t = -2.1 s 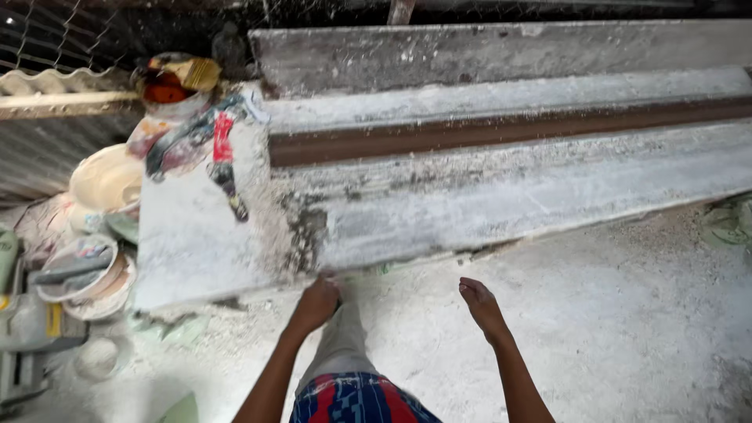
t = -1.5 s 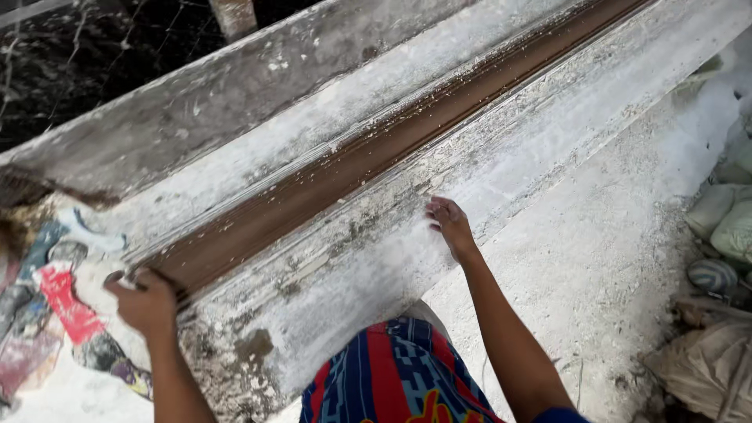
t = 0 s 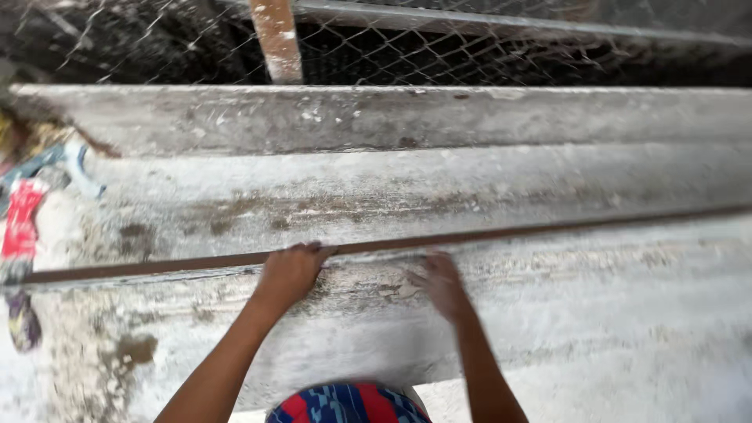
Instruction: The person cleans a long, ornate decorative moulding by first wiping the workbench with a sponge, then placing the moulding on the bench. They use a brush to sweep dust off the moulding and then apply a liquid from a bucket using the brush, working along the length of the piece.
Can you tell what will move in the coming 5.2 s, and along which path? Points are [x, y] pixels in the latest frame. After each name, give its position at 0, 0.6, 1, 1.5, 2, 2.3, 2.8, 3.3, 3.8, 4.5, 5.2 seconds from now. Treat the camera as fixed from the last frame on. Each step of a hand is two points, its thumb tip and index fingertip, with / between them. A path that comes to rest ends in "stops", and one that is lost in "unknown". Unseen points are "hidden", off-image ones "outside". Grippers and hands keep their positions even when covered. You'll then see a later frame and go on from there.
long brown and grey moulding: [376, 248] [372, 172] [391, 153] [395, 137] [399, 113] stops
putty knife with purple handle: [21, 315] [21, 315] [21, 315] [21, 315] [21, 315] [21, 315] outside outside outside outside [80, 381]
left hand: [311, 264]/[323, 244] [296, 184]/[306, 172] [334, 146]/[332, 142] [334, 120]/[327, 100] [260, 253]/[240, 236] [65, 295]/[27, 296] outside outside outside outside [85, 386]/[100, 376]
right hand: [427, 254]/[435, 249] [624, 152]/[640, 157] [619, 115]/[637, 124] [573, 133]/[564, 137] [429, 259]/[426, 250] [397, 263]/[394, 254] [252, 366]/[244, 354] [263, 402]/[261, 386] [233, 416]/[232, 404] outside/[166, 422] [224, 397]/[261, 383]

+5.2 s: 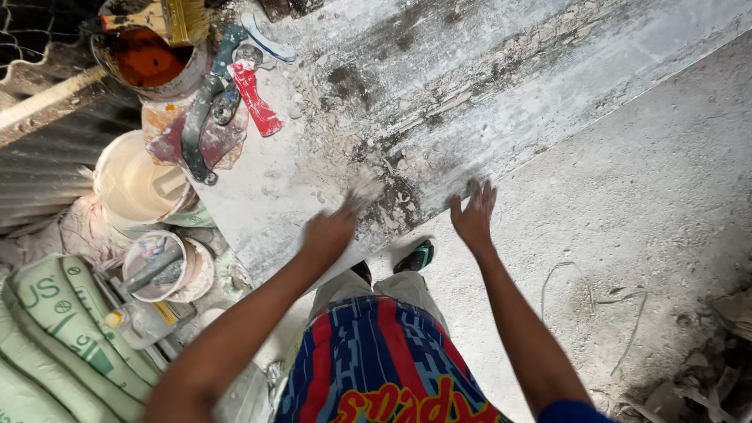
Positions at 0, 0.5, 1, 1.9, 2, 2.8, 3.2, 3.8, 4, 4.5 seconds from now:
putty knife with purple handle: [356, 202] [287, 222] [262, 210] [347, 153] [297, 167] [274, 142] [291, 108] [270, 92] [222, 84] [217, 97]
left hand: [344, 224]/[347, 216] [263, 258]/[283, 242] [253, 242]/[271, 222] [341, 176]/[343, 169] [284, 205]/[296, 194] [280, 176]/[282, 171] [292, 143]/[298, 133] [276, 116]/[271, 116] [239, 108]/[231, 108] [151, 164]/[169, 166]
right hand: [450, 190]/[473, 169] [445, 153]/[458, 136] [444, 154]/[458, 136] [448, 153]/[459, 134] [446, 157]/[459, 136] [451, 155]/[460, 136] [451, 154]/[462, 131] [478, 133]/[478, 123] [445, 109]/[441, 107] [360, 124]/[354, 131]

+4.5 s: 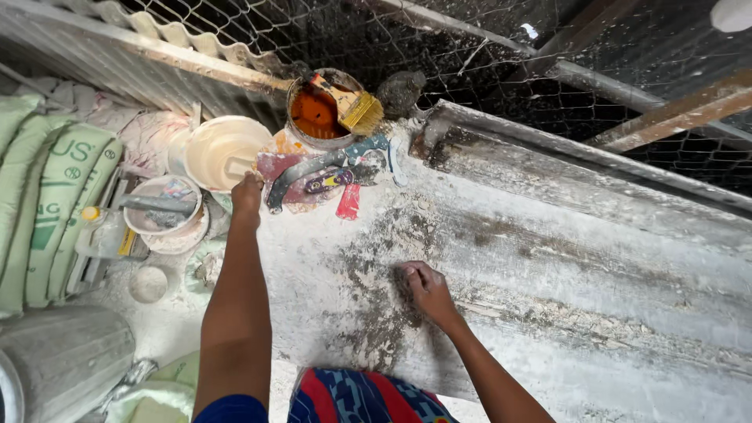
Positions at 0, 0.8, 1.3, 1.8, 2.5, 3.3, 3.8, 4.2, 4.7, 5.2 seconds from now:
putty knife with purple handle: [337, 179] [337, 179] [337, 179] [337, 179] [352, 167] [333, 172] [321, 175] stops
orange flat plastic scraper: [282, 147] [272, 218] [373, 291] [405, 262] [386, 227] [420, 274] [438, 291] [418, 276] [373, 200] [389, 181]
red plastic scraper: [349, 201] [349, 201] [349, 201] [349, 201] [364, 185] [346, 167] [336, 184] stops
dark curved profile scraper: [308, 167] [308, 167] [308, 167] [308, 167] [312, 173] [290, 200] [298, 186] stops
white and blue curved scraper: [397, 159] [397, 159] [397, 159] [397, 159] [397, 159] [397, 159] [401, 163] [380, 151] stops
left hand: [250, 164]/[259, 171] [256, 173]/[239, 168] [353, 258]/[348, 246] [284, 180]/[272, 167] [360, 214]/[350, 186] [333, 187]/[329, 168] [401, 196]/[414, 185] [389, 206]/[384, 179] [373, 222]/[374, 199] [383, 203]/[384, 180]
right hand: [410, 269]/[402, 267] [437, 315]/[431, 308] [387, 297]/[386, 291] [421, 272]/[417, 273] [399, 235]/[400, 232] [433, 282]/[430, 284] [451, 305]/[448, 303] [433, 288]/[432, 280] [436, 285]/[437, 276] [490, 315]/[482, 306]

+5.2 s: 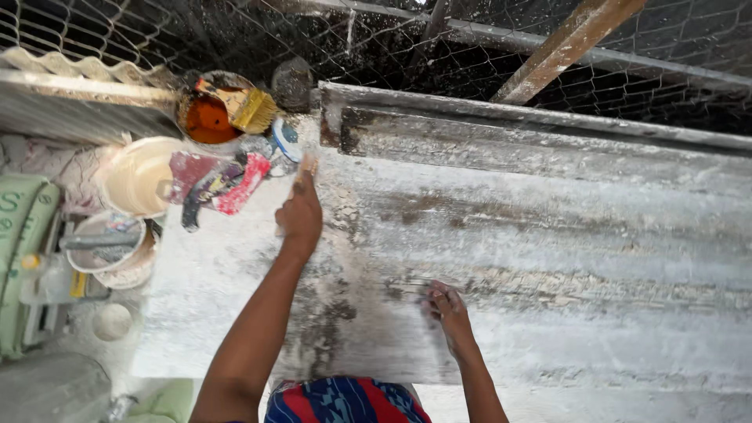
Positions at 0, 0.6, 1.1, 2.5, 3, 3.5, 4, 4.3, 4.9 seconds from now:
orange flat plastic scraper: [307, 174] [300, 185] [376, 200] [316, 289] [262, 299] [436, 330] [294, 295] [408, 275] [348, 258]
left hand: [307, 197]/[303, 173] [314, 190]/[305, 166] [346, 212]/[351, 200] [306, 290]/[297, 273] [246, 300]/[241, 276] [431, 337]/[426, 314] [299, 292]/[300, 284] [410, 267]/[405, 251] [347, 248]/[334, 216]
right hand: [438, 291]/[432, 283] [473, 265]/[461, 261] [460, 256]/[450, 251] [510, 339]/[511, 329] [428, 362]/[423, 359] [482, 374]/[466, 370] outside/[501, 421] [492, 394]/[496, 377] [536, 363]/[531, 348]

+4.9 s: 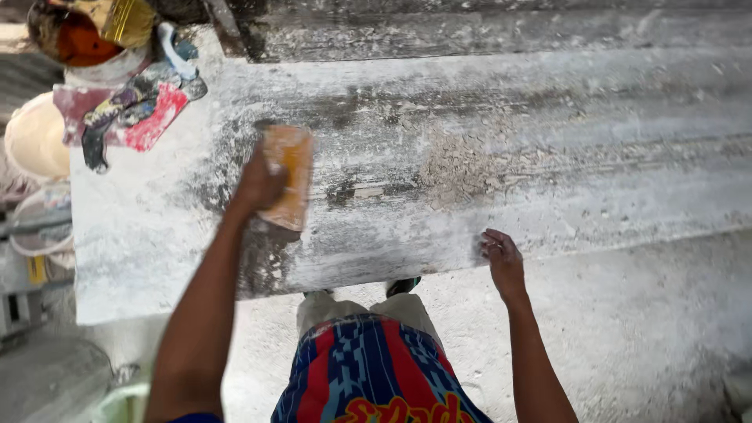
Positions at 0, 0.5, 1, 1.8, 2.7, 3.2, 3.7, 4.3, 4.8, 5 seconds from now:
orange flat plastic scraper: [287, 177] [399, 177] [435, 186] [476, 100] [543, 79] [562, 135] [342, 270] [507, 252] [684, 214] [624, 194]
left hand: [282, 167]/[260, 134] [396, 171]/[377, 155] [433, 179]/[423, 166] [480, 112]/[478, 111] [541, 77]/[528, 83] [557, 140]/[547, 131] [348, 262]/[336, 251] [503, 243]/[508, 241] [660, 211]/[673, 205] [613, 201]/[609, 194]
right hand: [494, 247]/[489, 235] [508, 202]/[500, 196] [505, 208]/[502, 199] [557, 201]/[553, 194] [579, 177]/[586, 161] [597, 174]/[602, 152] [622, 254]/[616, 254] [668, 304]/[658, 298] [681, 269]/[671, 262] [703, 267]/[697, 261]

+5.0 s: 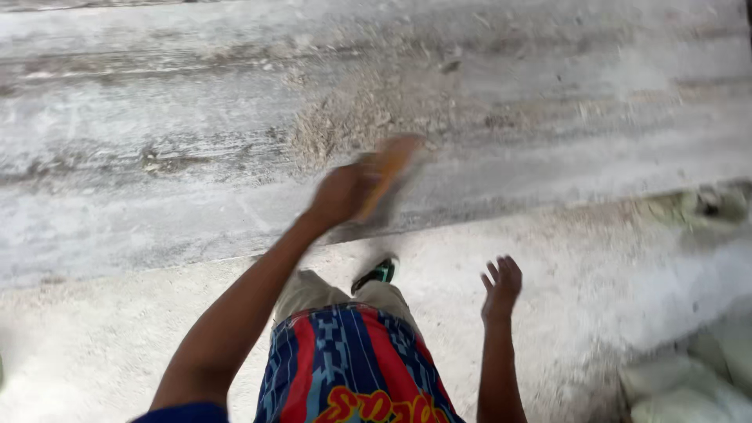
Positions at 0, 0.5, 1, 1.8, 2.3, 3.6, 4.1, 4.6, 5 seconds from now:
orange flat plastic scraper: [385, 176] [307, 147] [233, 160] [165, 106] [404, 49] [556, 90] [299, 219] [517, 152] [475, 206]
left hand: [368, 184]/[371, 176] [306, 135]/[299, 127] [242, 150]/[228, 131] [202, 98]/[178, 80] [392, 57]/[379, 43] [541, 79]/[528, 79] [328, 220]/[306, 210] [511, 153]/[503, 154] [503, 194]/[502, 193]
right hand: [501, 259]/[507, 252] [467, 176]/[473, 163] [475, 163]/[492, 144] [476, 172]/[499, 151] [548, 161]/[580, 149] [594, 99]/[603, 82] [594, 193]/[614, 191] [597, 221]/[577, 224] [607, 254]/[592, 251]

